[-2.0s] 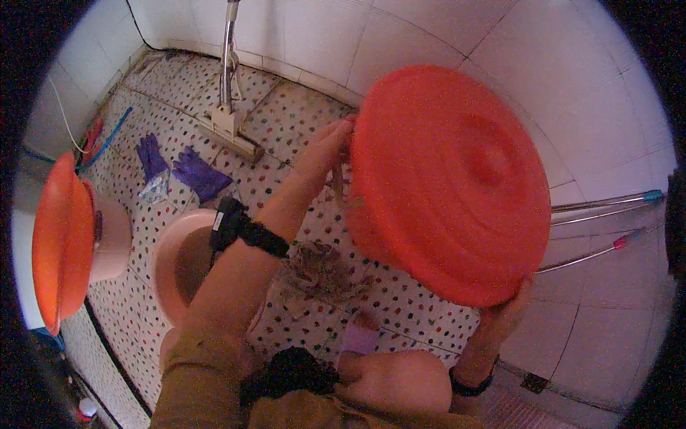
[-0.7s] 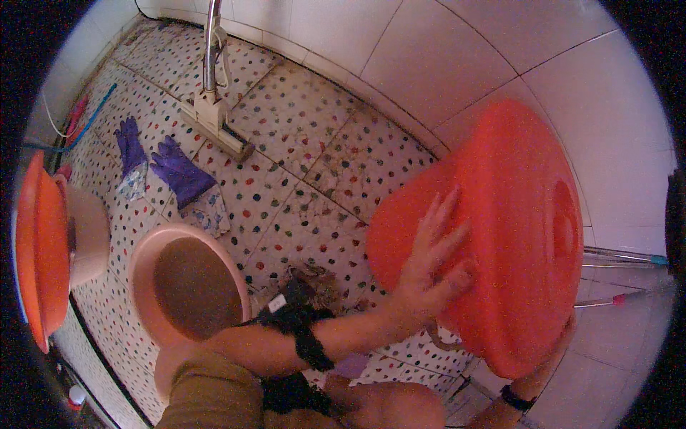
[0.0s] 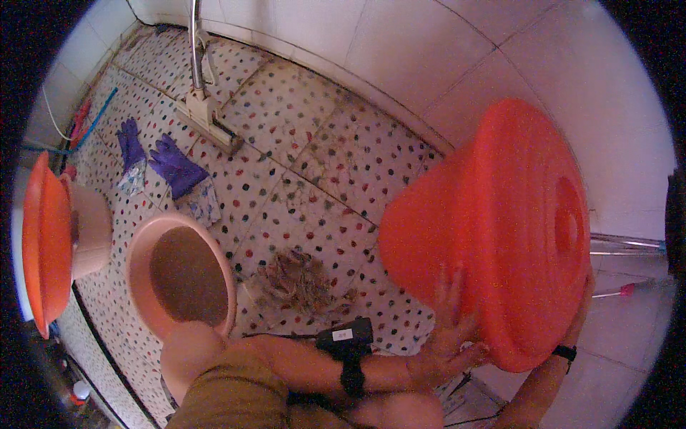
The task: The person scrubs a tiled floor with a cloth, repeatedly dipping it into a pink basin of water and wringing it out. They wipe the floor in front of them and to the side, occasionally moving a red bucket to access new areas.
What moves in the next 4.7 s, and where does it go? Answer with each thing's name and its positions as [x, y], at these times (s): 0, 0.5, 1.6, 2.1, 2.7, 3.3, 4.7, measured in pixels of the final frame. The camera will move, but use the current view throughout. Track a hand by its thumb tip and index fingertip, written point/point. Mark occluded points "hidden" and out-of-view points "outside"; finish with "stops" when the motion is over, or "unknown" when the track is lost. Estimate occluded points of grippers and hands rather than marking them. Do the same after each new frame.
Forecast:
red lidded bucket: [495, 236] [497, 239] [512, 248] [509, 247] [505, 246] [508, 251] [511, 249]
left hand: [486, 343]/[492, 305] [437, 324]/[451, 293] [469, 283]/[473, 231] [469, 290]/[463, 234] [483, 271]/[471, 216] [500, 214]/[509, 185] [449, 314]/[454, 293]
right hand: [587, 296]/[580, 267] [584, 290]/[568, 273] [568, 315]/[565, 297] [565, 307]/[559, 291] [560, 324]/[556, 305] [552, 332]/[547, 318] [488, 359]/[485, 340]

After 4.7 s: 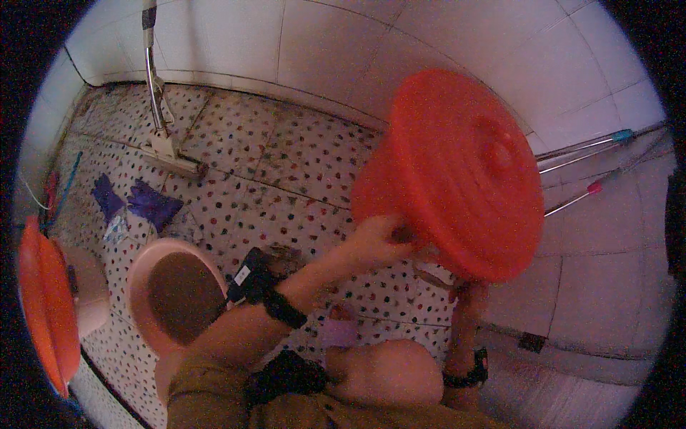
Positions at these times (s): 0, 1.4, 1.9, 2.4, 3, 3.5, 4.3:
red lidded bucket: [452, 177] [439, 193] stops
dirty gray-brown cloth: [281, 260] [275, 269] [333, 251] [297, 252] [304, 262] [310, 265] [313, 259]
pink water basin: [178, 295] [178, 295] [178, 295] [178, 295] [191, 307] [201, 303] [171, 319]
left hand: [415, 246]/[416, 230] [278, 183]/[280, 176] [189, 206]/[195, 205] [145, 275]/[144, 270] [159, 330]/[161, 319] [174, 331]/[177, 323] [150, 357]/[148, 347]
right hand: [479, 287]/[470, 274] [284, 278]/[279, 267] [331, 242]/[339, 228] [292, 260]/[298, 239] [313, 257]/[312, 239] [312, 240]/[315, 219] [314, 233]/[316, 215]

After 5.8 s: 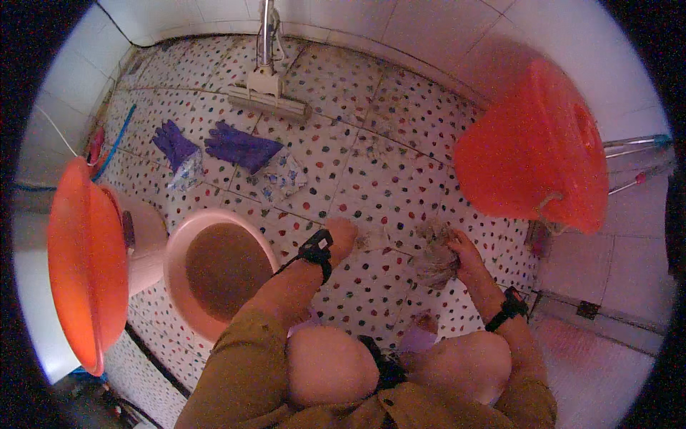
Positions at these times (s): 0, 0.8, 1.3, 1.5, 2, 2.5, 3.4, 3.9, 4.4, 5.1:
dirty gray-brown cloth: [435, 252] [452, 275] [456, 287] [469, 293] [485, 300] [431, 259] [481, 240] [445, 247] [412, 232] [515, 287]
small pale scrap: [368, 237] [160, 344] hidden hidden hidden hidden hidden hidden hidden hidden
left hand: [353, 242]/[348, 236] [165, 347]/[169, 347] [165, 331]/[169, 329] [179, 269]/[183, 257] [498, 249]/[469, 222] [438, 272]/[432, 269] [372, 269]/[365, 266] [347, 270]/[341, 270] [367, 257]/[361, 256] [409, 270]/[402, 271]
right hand: [446, 237]/[443, 224] [467, 268]/[462, 254] [469, 281]/[473, 272] [482, 291]/[491, 285] [496, 295]/[509, 294] [432, 262]/[440, 246] [470, 246]/[479, 235] [450, 251]/[460, 234] [411, 243]/[415, 226] [509, 285]/[517, 278]

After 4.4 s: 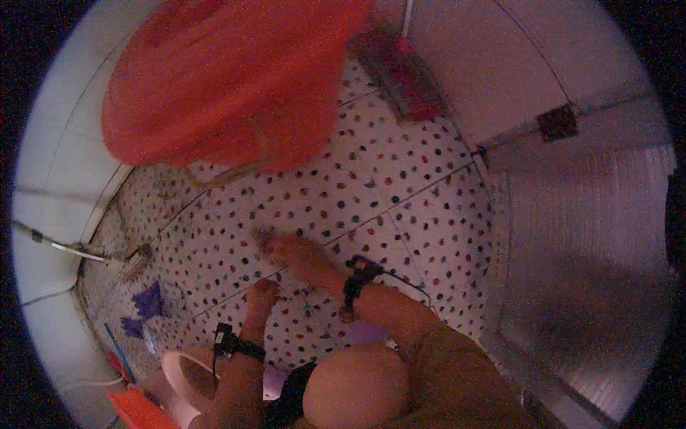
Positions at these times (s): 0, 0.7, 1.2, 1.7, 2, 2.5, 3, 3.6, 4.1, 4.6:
dirty gray-brown cloth: [273, 245] [451, 170] [457, 170] [465, 206] [448, 236] [384, 229] [378, 188] [411, 254] [406, 219] [293, 236]
left hand: [281, 284]/[280, 285] [299, 278]/[300, 280] [322, 263]/[326, 259] [317, 271]/[319, 270] [324, 268]/[327, 267] [315, 279]/[314, 279] [309, 280]/[308, 276] [296, 272]/[297, 271] [313, 262]/[311, 256] [298, 264]/[294, 239]
right hand: [285, 251]/[268, 240] [441, 176]/[444, 160] [442, 173]/[446, 153] [460, 218]/[471, 204] [428, 242]/[444, 226] [387, 230]/[391, 210] [374, 217]/[383, 199] [421, 250]/[415, 238] [390, 238]/[395, 220] [385, 242]/[388, 229]

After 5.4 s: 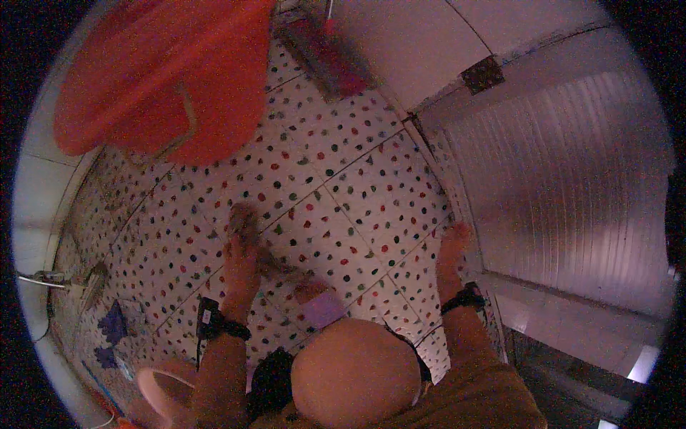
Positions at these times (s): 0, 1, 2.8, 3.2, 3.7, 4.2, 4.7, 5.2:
dirty gray-brown cloth: [249, 231] [435, 193] [472, 284] [404, 252] [419, 267] [461, 251] [408, 222] [238, 254]
left hand: [258, 261]/[258, 242] [282, 256]/[281, 247] [279, 266]/[278, 256] [283, 259]/[282, 250] [251, 267]/[251, 258] [262, 271]/[261, 263] [258, 275]/[258, 267] [243, 289]/[241, 283]
right hand: [451, 224]/[452, 219] [421, 204]/[430, 187] [467, 278]/[473, 268] [383, 260]/[385, 246] [440, 262]/[432, 256] [450, 258]/[466, 254] [395, 222]/[407, 214] [262, 261]/[258, 249]

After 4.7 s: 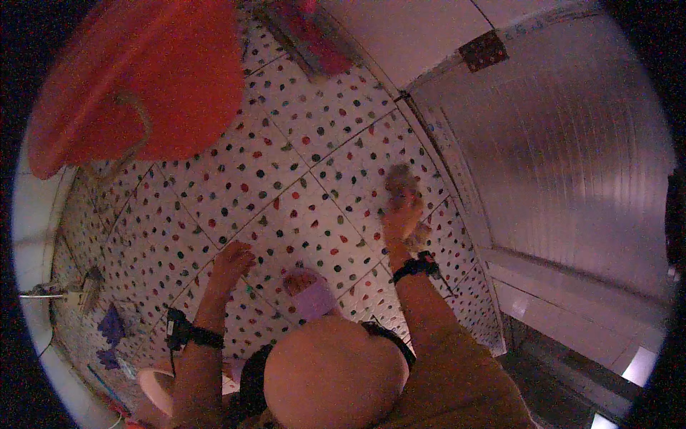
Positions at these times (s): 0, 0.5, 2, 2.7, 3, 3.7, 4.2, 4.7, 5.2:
dirty gray-brown cloth: [403, 195] [229, 233] [304, 227] [432, 274] [444, 245] [466, 260] [454, 298] [335, 286] [452, 308]
left hand: [251, 254]/[250, 246] [236, 271]/[234, 265] [253, 272]/[248, 260] [216, 254]/[210, 250] [227, 263]/[220, 264] [237, 279]/[233, 274] [256, 275]/[254, 272] [269, 283]/[267, 280] [277, 292]/[274, 287]
right hand: [390, 196]/[402, 188] [254, 239]/[250, 227] [317, 233]/[318, 205] [440, 279]/[446, 267] [438, 257]/[450, 244] [461, 283]/[474, 264] [445, 307]/[455, 298] [353, 295]/[348, 289] [445, 317]/[456, 312]

